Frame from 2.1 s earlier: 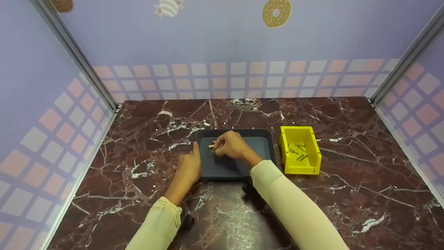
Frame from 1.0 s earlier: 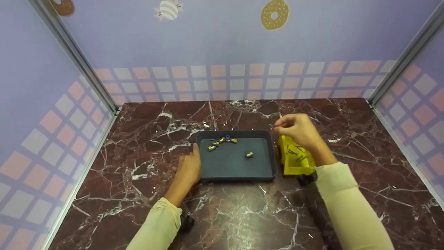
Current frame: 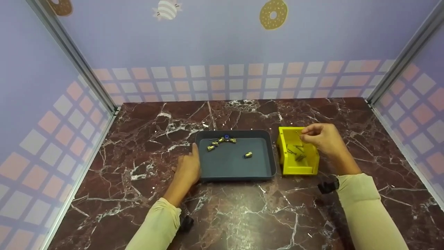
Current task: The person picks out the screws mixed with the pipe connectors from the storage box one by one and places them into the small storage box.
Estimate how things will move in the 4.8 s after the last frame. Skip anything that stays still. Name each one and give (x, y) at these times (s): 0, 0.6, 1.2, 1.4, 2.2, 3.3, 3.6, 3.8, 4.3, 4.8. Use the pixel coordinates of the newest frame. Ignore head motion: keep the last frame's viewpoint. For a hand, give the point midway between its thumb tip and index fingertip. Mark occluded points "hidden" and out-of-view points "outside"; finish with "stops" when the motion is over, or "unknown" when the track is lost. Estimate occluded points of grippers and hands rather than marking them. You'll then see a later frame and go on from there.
right hand: (298, 133) (293, 132) (250, 125) (238, 124) (213, 132) (212, 133) (212, 136) (212, 136) (214, 138) (215, 139)

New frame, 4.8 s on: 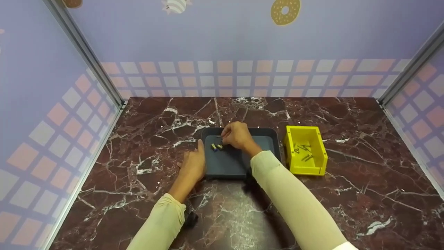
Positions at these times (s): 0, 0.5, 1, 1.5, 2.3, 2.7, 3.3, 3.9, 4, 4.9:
small dark metal screw: (223, 142) (234, 127) (266, 114) (304, 120) (312, 131) hidden hidden hidden hidden hidden
right hand: (221, 136) (234, 123) (266, 113) (302, 116) (308, 125) (307, 125) (278, 124) (243, 126) (240, 127) (234, 131)

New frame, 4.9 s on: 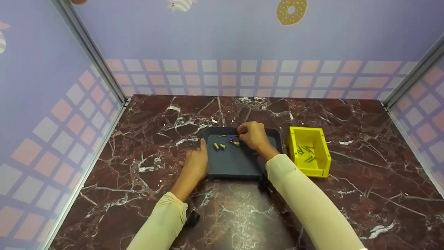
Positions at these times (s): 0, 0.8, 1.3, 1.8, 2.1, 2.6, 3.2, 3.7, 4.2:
small dark metal screw: hidden (238, 141) (241, 139) (254, 132) (273, 126) (304, 129) (306, 133) hidden hidden
right hand: (237, 130) (237, 138) (241, 135) (255, 128) (274, 123) (304, 126) (305, 128) (297, 128) (253, 124)

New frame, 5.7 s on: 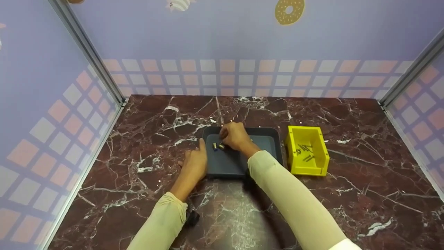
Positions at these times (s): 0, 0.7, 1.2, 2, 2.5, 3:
small dark metal screw: (222, 138) (225, 142) (230, 136) (296, 112) (309, 129) (311, 132)
right hand: (220, 136) (223, 138) (229, 133) (294, 110) (306, 123) (308, 125)

